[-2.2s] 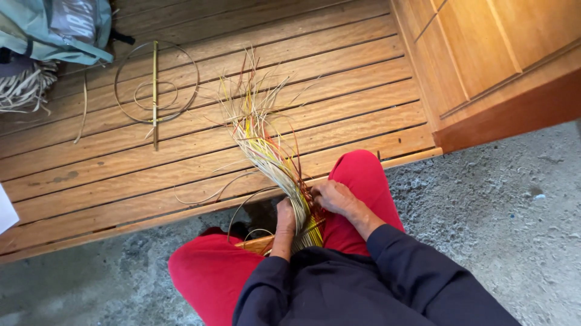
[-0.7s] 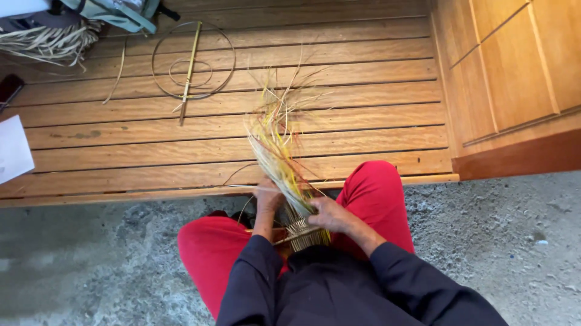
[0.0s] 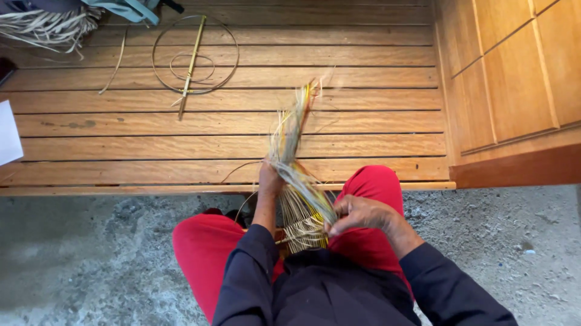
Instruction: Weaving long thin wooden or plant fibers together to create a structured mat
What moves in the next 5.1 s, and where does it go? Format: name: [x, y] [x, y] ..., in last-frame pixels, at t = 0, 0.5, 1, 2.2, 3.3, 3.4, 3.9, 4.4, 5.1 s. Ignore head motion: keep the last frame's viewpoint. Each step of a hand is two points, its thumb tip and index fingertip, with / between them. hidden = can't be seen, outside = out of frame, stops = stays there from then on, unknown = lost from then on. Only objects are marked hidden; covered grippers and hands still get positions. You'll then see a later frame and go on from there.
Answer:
left hand: [290, 167]/[283, 157] [271, 161]/[257, 147] [264, 136]/[252, 121] [303, 218]/[306, 212] [293, 214]/[288, 215] [298, 218]/[290, 215] [284, 212]/[281, 216] [286, 217]/[282, 219] [321, 217]/[326, 200]
right hand: [332, 237]/[326, 230] [361, 256]/[353, 254] [390, 253]/[377, 256] [320, 204]/[318, 190] [320, 205]/[316, 188] [319, 205]/[315, 189] [320, 202]/[319, 190] [328, 198]/[324, 194] [327, 203]/[322, 197]

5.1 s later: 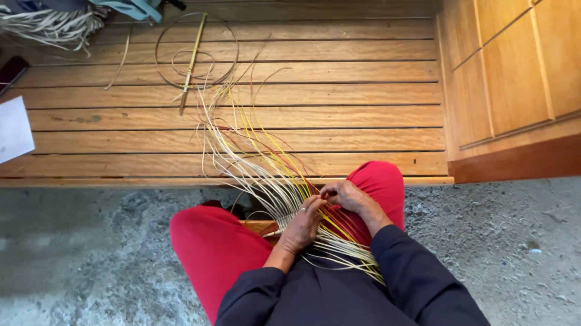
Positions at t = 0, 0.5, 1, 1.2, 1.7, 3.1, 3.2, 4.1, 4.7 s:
partly woven mat of cream, yellow and red fibers: [296, 208] [299, 213] [303, 210] [299, 213] [300, 215] [308, 213] [309, 213] [310, 213] [315, 214]
left hand: [319, 217]/[324, 200] [335, 239]/[335, 224] [338, 258]/[336, 225] [339, 258]/[337, 226] [337, 257]/[332, 226] [323, 192]/[320, 189] [321, 194]/[318, 192] [327, 185]/[315, 186] [361, 181]/[357, 185]
right hand: [326, 203]/[321, 196] [338, 150]/[339, 155] [351, 155]/[348, 155] [327, 193]/[318, 194] [331, 196]/[315, 190] [321, 192]/[320, 194] [317, 192]/[320, 194] [318, 196]/[315, 198] [326, 191]/[322, 189]

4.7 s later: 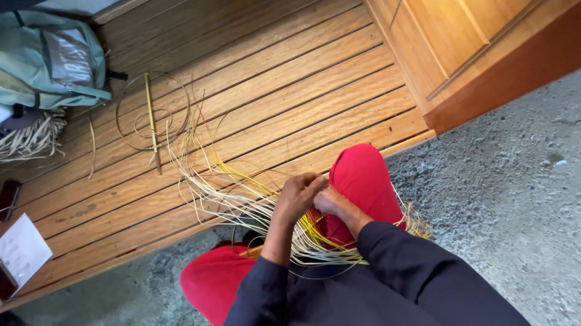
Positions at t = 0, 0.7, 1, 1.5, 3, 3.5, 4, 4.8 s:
left hand: [324, 181]/[324, 185] [307, 189]/[304, 198] [306, 184]/[298, 192] [305, 198]/[300, 202] [305, 193]/[298, 201] [301, 174]/[304, 172] [307, 198]/[305, 198] [299, 191]/[294, 194]
right hand: [310, 195]/[307, 193] [306, 196]/[307, 198] [304, 200]/[306, 203] [308, 202]/[306, 203] [306, 202]/[306, 202] [305, 191]/[306, 193] [314, 178]/[313, 185] [308, 202]/[308, 203]

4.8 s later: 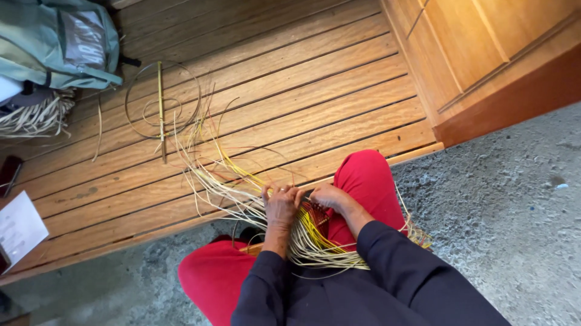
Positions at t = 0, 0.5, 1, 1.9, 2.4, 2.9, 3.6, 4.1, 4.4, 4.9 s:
left hand: [304, 190]/[298, 192] [305, 197]/[300, 200] [197, 214]/[188, 202] [274, 239]/[273, 240] [277, 239]/[278, 237] [280, 239]/[280, 236] [276, 238]/[278, 234] stops
right hand: [311, 201]/[311, 203] [311, 202]/[310, 203] [313, 207]/[311, 204] [313, 200]/[310, 194] [313, 202]/[310, 190] [316, 197]/[314, 194] [308, 210]/[304, 196] [312, 197]/[312, 196] stops

